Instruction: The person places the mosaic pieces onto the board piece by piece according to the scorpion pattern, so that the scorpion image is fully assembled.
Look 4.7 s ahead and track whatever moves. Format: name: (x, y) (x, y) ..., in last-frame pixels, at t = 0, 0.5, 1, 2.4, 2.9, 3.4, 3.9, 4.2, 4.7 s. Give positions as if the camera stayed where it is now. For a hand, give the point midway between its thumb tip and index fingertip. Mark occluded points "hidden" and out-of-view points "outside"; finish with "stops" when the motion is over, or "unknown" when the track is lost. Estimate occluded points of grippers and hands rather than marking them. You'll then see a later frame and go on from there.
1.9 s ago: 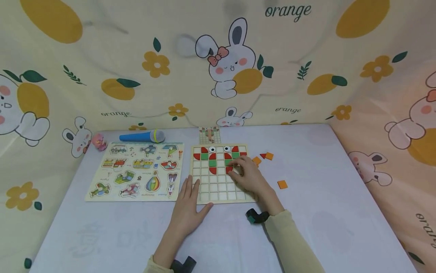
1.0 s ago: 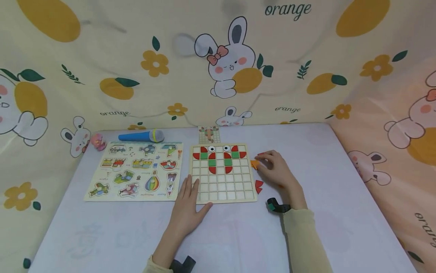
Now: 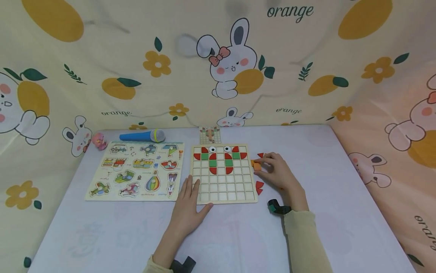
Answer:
orange square tile: (257, 166) (257, 161) (226, 156) (220, 156) stops
orange square tile: (253, 163) (253, 163) hidden (254, 161) (253, 160) (222, 162) stops
right hand: (259, 167) (258, 162) (228, 155) (260, 162) (258, 160) (226, 163) (224, 163) (244, 156) (271, 158)

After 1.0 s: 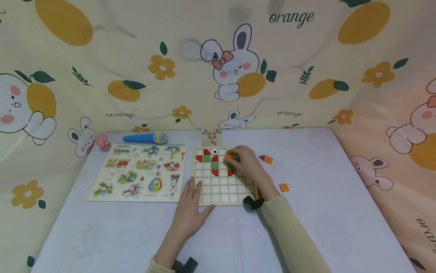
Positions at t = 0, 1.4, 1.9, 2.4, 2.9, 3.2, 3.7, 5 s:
orange square tile: hidden (256, 164) (255, 162) (224, 164) stops
orange square tile: (268, 159) (268, 159) (268, 159) (268, 159) (268, 159) (268, 159) (269, 161) (222, 172)
right hand: (230, 157) (262, 164) (259, 162) (228, 164) (226, 165) (246, 159) (273, 160) (225, 172)

